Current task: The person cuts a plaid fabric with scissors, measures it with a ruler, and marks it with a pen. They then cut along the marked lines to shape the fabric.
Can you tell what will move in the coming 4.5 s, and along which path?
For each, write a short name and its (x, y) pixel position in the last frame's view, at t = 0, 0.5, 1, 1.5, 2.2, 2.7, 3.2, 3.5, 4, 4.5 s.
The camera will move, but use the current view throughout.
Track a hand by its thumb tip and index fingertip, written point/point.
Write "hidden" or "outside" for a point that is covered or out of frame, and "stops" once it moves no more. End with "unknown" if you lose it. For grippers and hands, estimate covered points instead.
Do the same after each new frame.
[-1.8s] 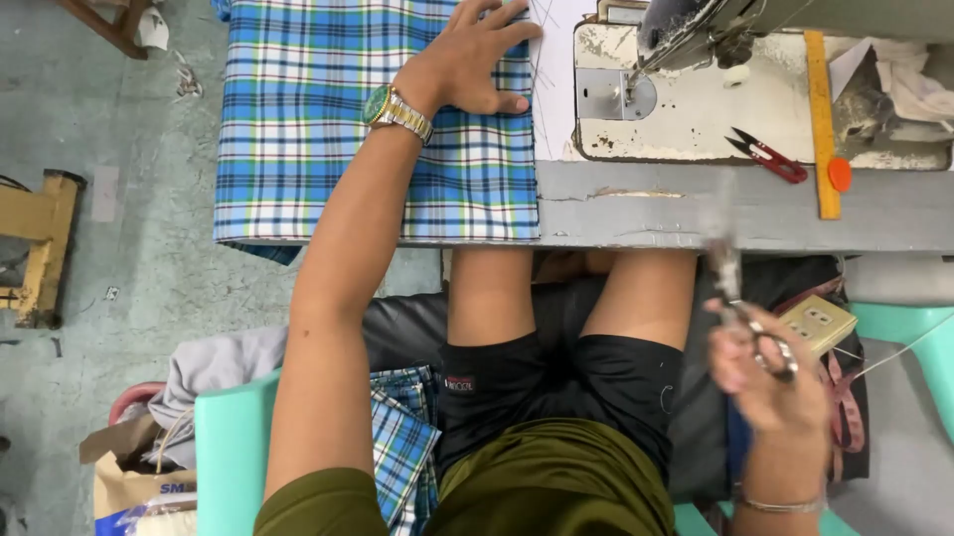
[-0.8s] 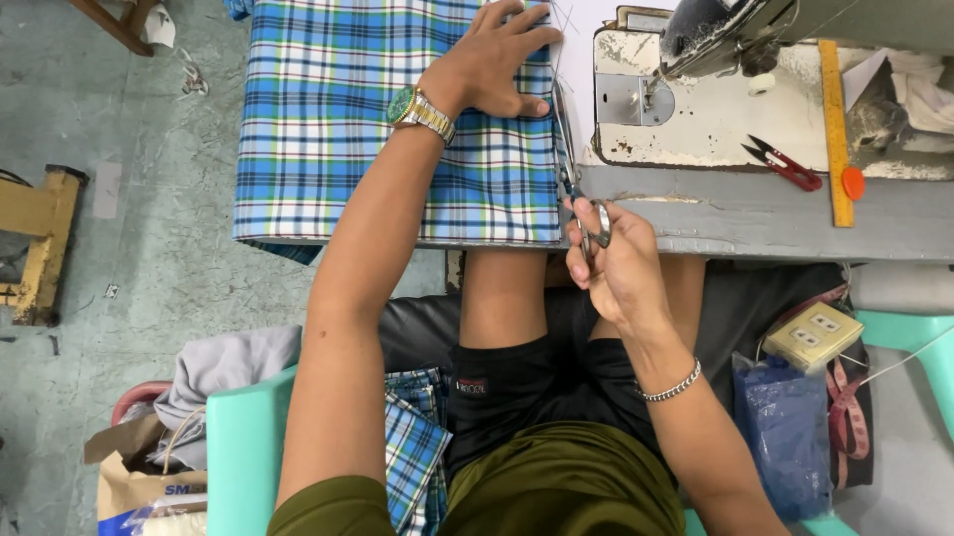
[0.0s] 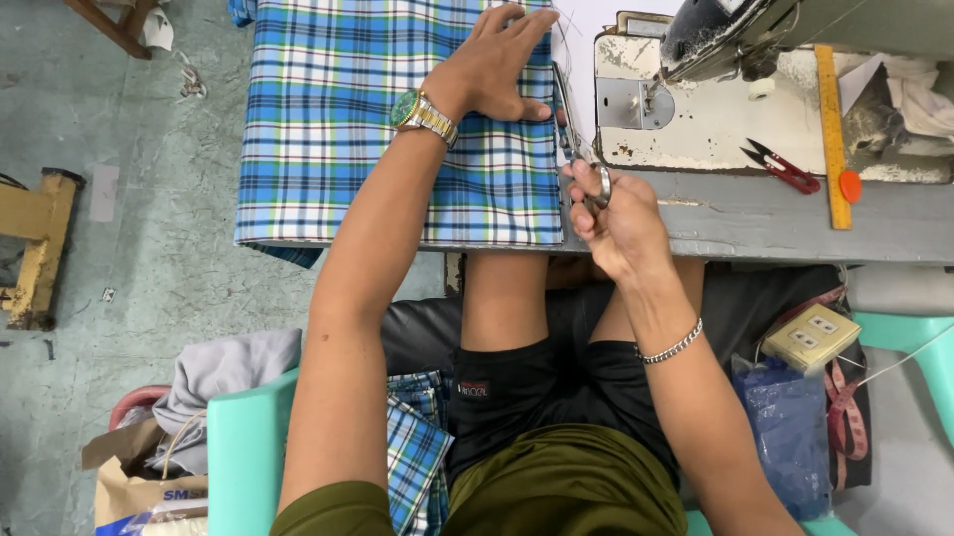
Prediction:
large metal scissors: (574, 149) (573, 98) (571, 58) (565, 17) (606, 123) (692, 233) (702, 240) (701, 231) (687, 221) (804, 221)
right hand: (578, 161)/(567, 171) (583, 102)/(568, 126) (575, 75)/(573, 85) (575, 23)/(578, 46) (622, 129)/(615, 152) (683, 298)/(680, 263) (690, 306)/(685, 268) (700, 305)/(685, 266) (710, 291)/(666, 256) (774, 264)/(811, 240)

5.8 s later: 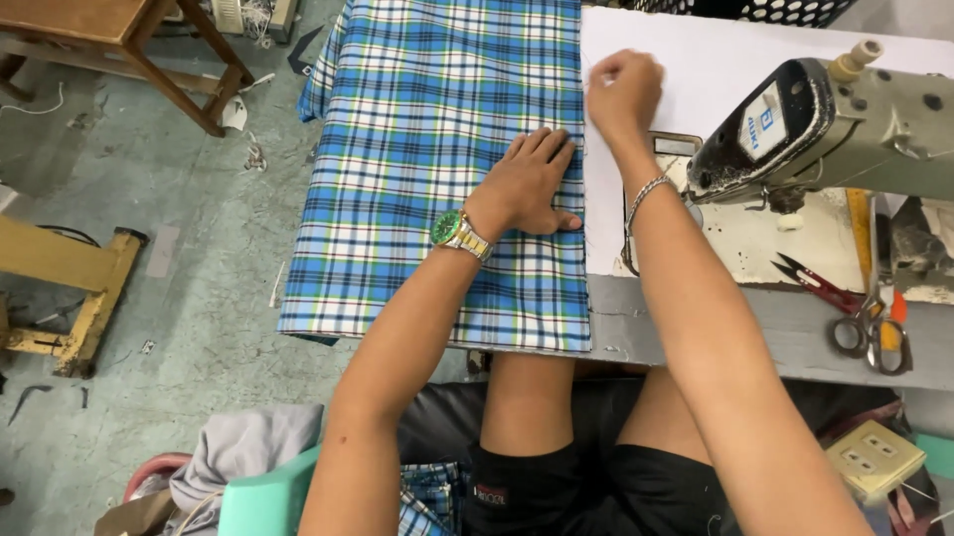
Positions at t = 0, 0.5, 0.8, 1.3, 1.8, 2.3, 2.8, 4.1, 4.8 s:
large metal scissors: (876, 292) (876, 292) (876, 292) (876, 292) (876, 292) (876, 292) (891, 298) (640, 245) (609, 186)
right hand: (603, 73)/(590, 83) (605, 93)/(612, 53) (584, 113)/(598, 78) (592, 108)/(623, 86) (602, 103)/(603, 86) (829, 317)/(824, 300) (884, 347)/(885, 328) (660, 223)/(638, 253) (646, 163)/(604, 187)

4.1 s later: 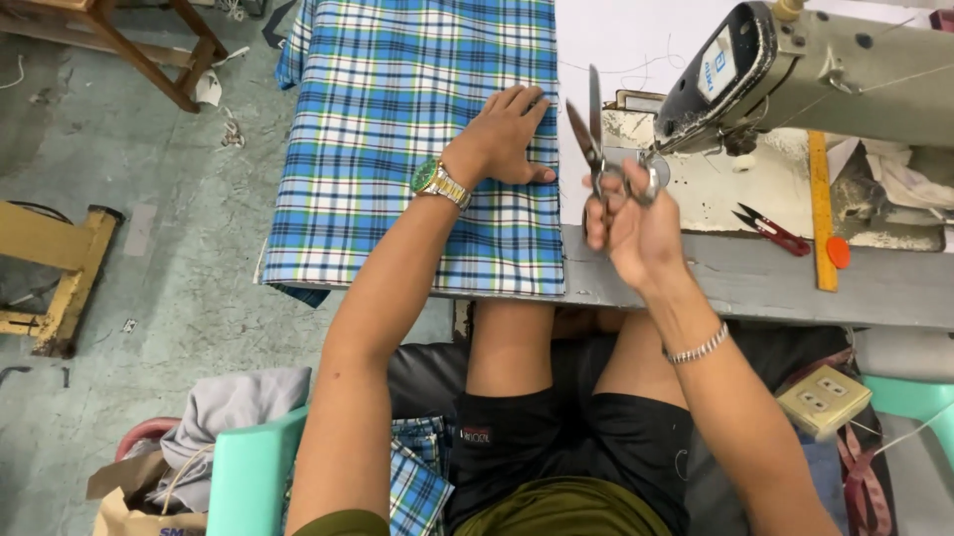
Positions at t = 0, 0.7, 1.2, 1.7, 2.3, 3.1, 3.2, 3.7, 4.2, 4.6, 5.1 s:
large metal scissors: (601, 165) (575, 118) (588, 114) (576, 95) (580, 83) (577, 116) (584, 118) (577, 107) (610, 107) (589, 174) (590, 272)
right hand: (626, 162)/(605, 191) (613, 105)/(575, 133) (629, 109)/(583, 132) (597, 92)/(567, 111) (605, 80)/(570, 104) (590, 116)/(575, 141) (596, 118)/(576, 139) (590, 108)/(573, 131) (614, 118)/(597, 134) (613, 187)/(588, 203) (626, 310)/(581, 303)

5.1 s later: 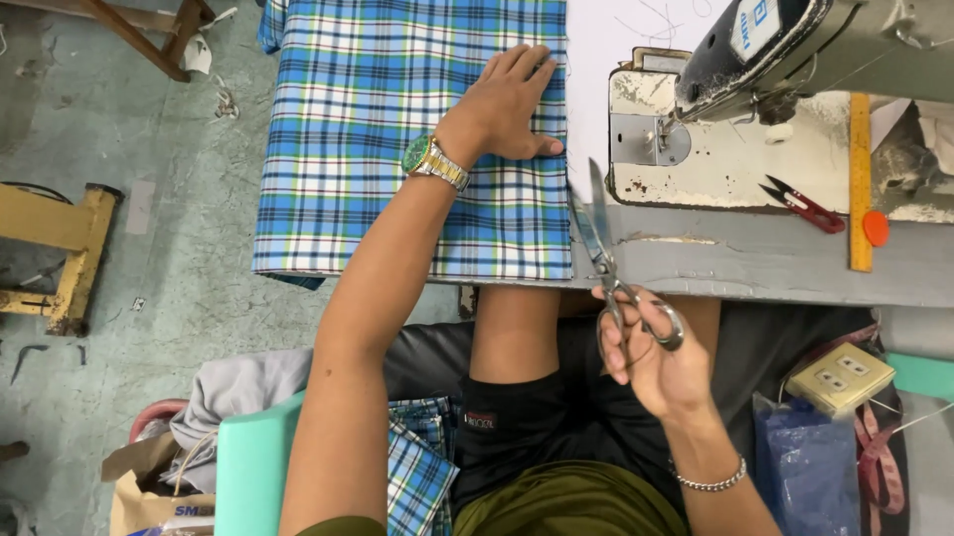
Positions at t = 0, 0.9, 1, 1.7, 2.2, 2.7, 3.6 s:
large metal scissors: (605, 265) (588, 253) (589, 242) (595, 227) (847, 253) (867, 179) (866, 181)
right hand: (643, 299)/(594, 290) (609, 272)/(575, 271) (607, 258)/(577, 256) (609, 248)/(587, 243) (802, 282)/(833, 267) (863, 225)/(878, 249) (560, 283)/(567, 278)

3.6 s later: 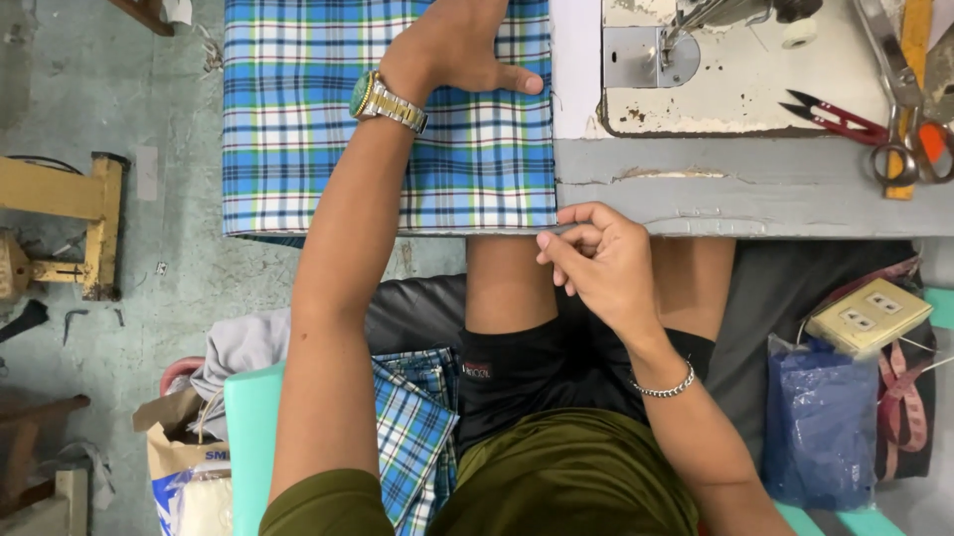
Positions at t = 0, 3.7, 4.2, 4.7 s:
large blue plaid fabric: (388, 97) (385, 71) stops

